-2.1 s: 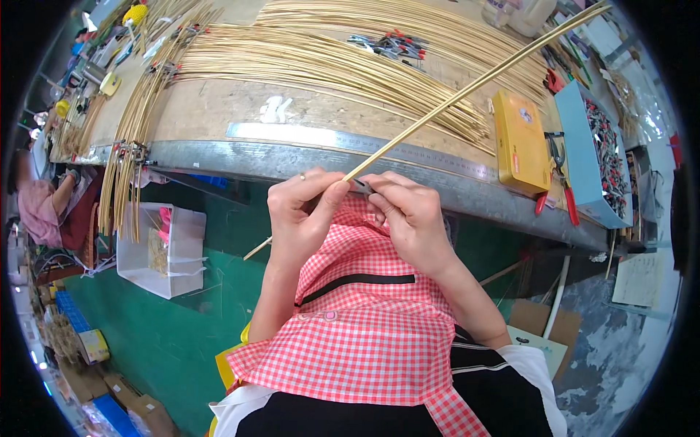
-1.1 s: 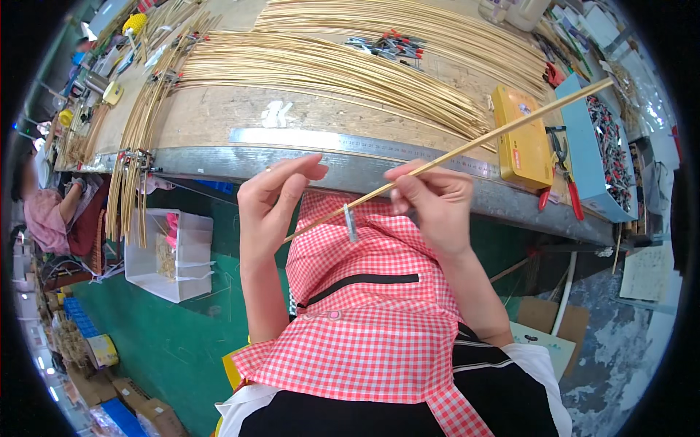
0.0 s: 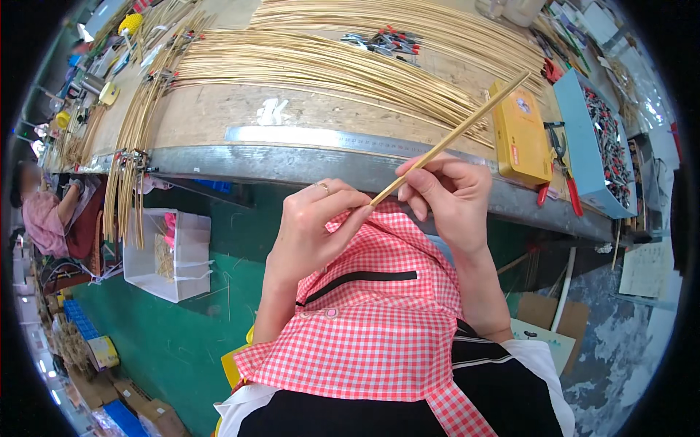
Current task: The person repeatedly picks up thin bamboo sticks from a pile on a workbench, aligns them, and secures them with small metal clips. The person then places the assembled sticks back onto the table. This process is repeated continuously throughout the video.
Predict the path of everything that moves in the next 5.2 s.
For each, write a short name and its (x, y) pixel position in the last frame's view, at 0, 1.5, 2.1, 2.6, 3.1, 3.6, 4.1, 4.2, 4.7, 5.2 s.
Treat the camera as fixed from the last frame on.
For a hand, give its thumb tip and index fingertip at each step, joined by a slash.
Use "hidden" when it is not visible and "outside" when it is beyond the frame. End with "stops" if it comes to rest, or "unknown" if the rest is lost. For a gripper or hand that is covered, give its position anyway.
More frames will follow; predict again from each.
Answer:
thin bamboo stick bundle: (402, 180) (347, 144) (347, 166) (352, 175) (350, 176) (397, 194) (384, 155) (383, 156) (125, 123) hidden
small grey metal clip: hidden hidden hidden hidden hidden (342, 232) (468, 164) (482, 166) hidden hidden
small grey metal clip: hidden (401, 62) (372, 176) (365, 182) (367, 187) (477, 166) (570, 171) (573, 170) hidden hidden
metal clip with red tips: hidden hidden (241, 273) (236, 270) (239, 267) (244, 267) (273, 192) (284, 193) hidden hidden
left hand: (368, 209)/(366, 201) (318, 171)/(329, 180) (334, 175)/(337, 173) (344, 180)/(345, 176) (342, 181)/(345, 177) (242, 169)/(256, 158) (251, 176)/(255, 165) (248, 186)/(247, 171) (112, 202)/(109, 195) (106, 200)/(100, 190)
right hand: (408, 172)/(398, 167) (407, 58)/(402, 62) (379, 184)/(366, 166) (372, 188)/(361, 173) (382, 182)/(377, 162) (519, 146)/(505, 146) (589, 160)/(582, 150) (591, 162)/(583, 153) (572, 151)/(561, 138) (533, 90)/(522, 87)

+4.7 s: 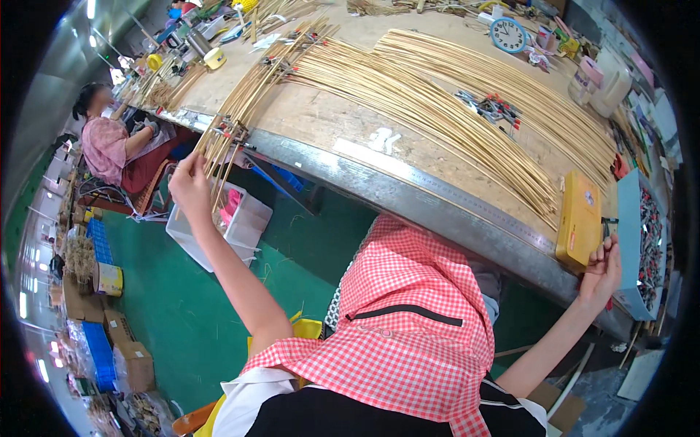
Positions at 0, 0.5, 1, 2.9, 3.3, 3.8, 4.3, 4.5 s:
thin bamboo stick bundle: hidden hidden hidden (370, 179) (369, 184) (344, 180) (333, 150) (328, 145)
left hand: (200, 157)/(199, 150) (193, 153)/(190, 142) (322, 170)/(331, 155) (374, 186)/(383, 187) (375, 186)/(383, 186) (359, 188)/(366, 188) (372, 187)/(378, 187) (376, 185)/(383, 185)
right hand: (618, 247)/(613, 234) (601, 186)/(592, 180) (559, 142)/(560, 140) (459, 259)/(462, 248) (454, 265)/(454, 253) (514, 200)/(512, 196) (546, 204)/(546, 206) (566, 225)/(564, 226)

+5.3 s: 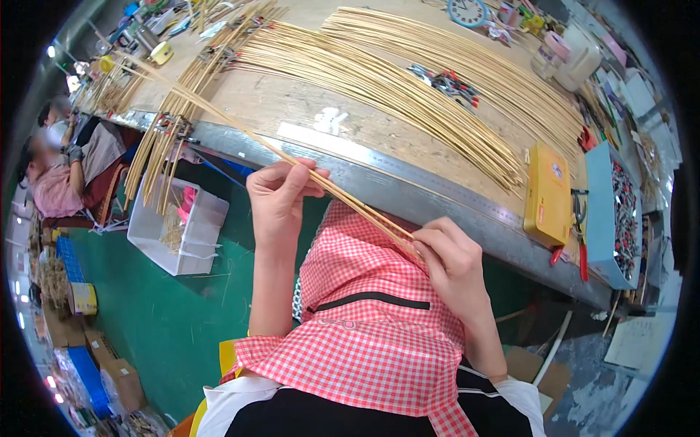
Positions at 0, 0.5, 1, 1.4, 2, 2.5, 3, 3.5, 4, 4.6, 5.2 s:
thin bamboo stick bundle: (287, 158) (290, 155) (419, 106) (449, 101) (453, 109) (473, 105) (470, 122) (397, 85) (405, 83) (409, 86) (422, 94)
left hand: (300, 164)/(310, 167) (307, 167)/(315, 163) (404, 180)/(408, 153) (421, 165)/(425, 149) (415, 174)/(417, 163) (418, 182)/(420, 166) (406, 174)/(405, 160) (333, 164)/(340, 160) (340, 168)/(346, 165) (345, 170)/(352, 168) (354, 176)/(359, 173)
right hand: (419, 246)/(420, 239) (393, 251)/(396, 244) (425, 133)/(422, 122) (437, 141)/(435, 131) (430, 152)/(432, 147) (426, 163)/(430, 153) (438, 138)/(439, 148) (472, 81)/(473, 75) (487, 96)/(487, 92) (450, 171)/(450, 164) (450, 197)/(444, 180)

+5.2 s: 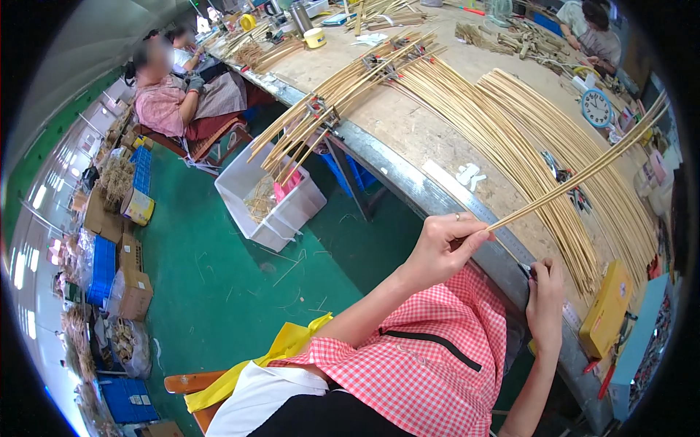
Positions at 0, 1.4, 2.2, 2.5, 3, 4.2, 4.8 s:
thin bamboo stick bundle: (558, 191) (591, 275) (579, 291) (563, 283) (580, 258) stops
metal clip with red tips: (527, 271) (587, 303) (590, 303) (562, 296) (533, 291) (518, 279) (516, 280)
left hand: (484, 236)/(488, 235) (502, 281)/(508, 280) (499, 280)/(513, 271) (502, 283)/(519, 271) (497, 268)/(506, 260) (502, 274)/(510, 265) (503, 274)/(507, 268)
right hand: (537, 282)/(539, 266) (581, 291)/(576, 282) (584, 287)/(575, 294) (553, 280)/(544, 288) (532, 296)/(530, 280) (517, 287)/(523, 277) (516, 288)/(522, 277)

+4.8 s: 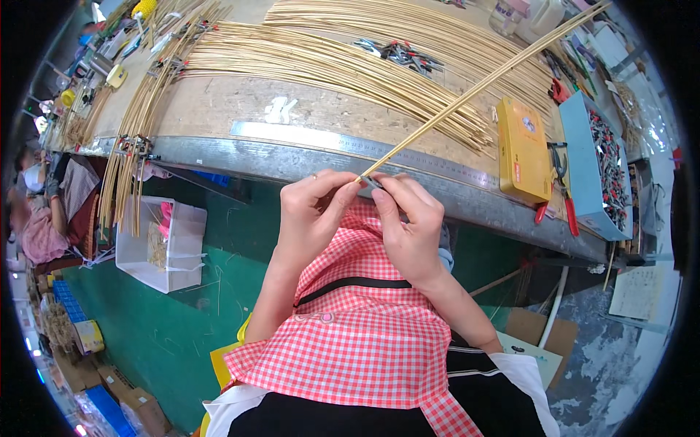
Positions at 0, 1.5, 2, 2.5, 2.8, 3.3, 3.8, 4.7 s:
thin bamboo stick bundle: (440, 117) (461, 151) (425, 168) (399, 196) (394, 203) (362, 164) stops
metal clip with red tips: (372, 184) (301, 250) hidden hidden hidden hidden hidden hidden
left hand: (355, 186)/(357, 177) (329, 200)/(337, 172) (348, 208)/(349, 197) (342, 218)/(343, 208) (370, 225)/(378, 214) (344, 189)/(351, 186) stops
right hand: (378, 192)/(377, 177) (351, 216)/(343, 201) (413, 189)/(413, 174) (411, 191)/(408, 188) (382, 206)/(383, 202) (440, 66)/(438, 57) (446, 74)/(444, 68) (455, 95)/(449, 95)

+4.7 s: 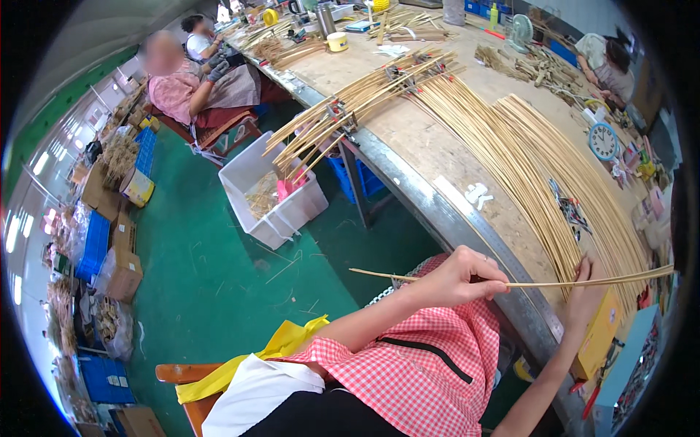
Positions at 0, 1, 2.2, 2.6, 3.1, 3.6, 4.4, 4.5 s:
thin bamboo stick bundle: (520, 285) (513, 309) (508, 315) (512, 322) (508, 316) (522, 311) (537, 302) (536, 304)
metal clip with red tips: hidden hidden hidden hidden hidden (537, 329) (511, 313) (510, 313)
left hand: (501, 290)/(503, 287) (511, 316)/(516, 306) (514, 323)/(516, 310) (510, 322)/(506, 317) (495, 315)/(494, 310) (498, 303)/(513, 290) (500, 302)/(506, 300) (501, 303)/(506, 300)
right hand: (585, 266)/(581, 263) (531, 318)/(527, 319) (539, 317)/(531, 327) (531, 321)/(524, 335) (528, 316)/(522, 328) (529, 310)/(521, 318) (507, 317)/(511, 303) (508, 317)/(511, 303)

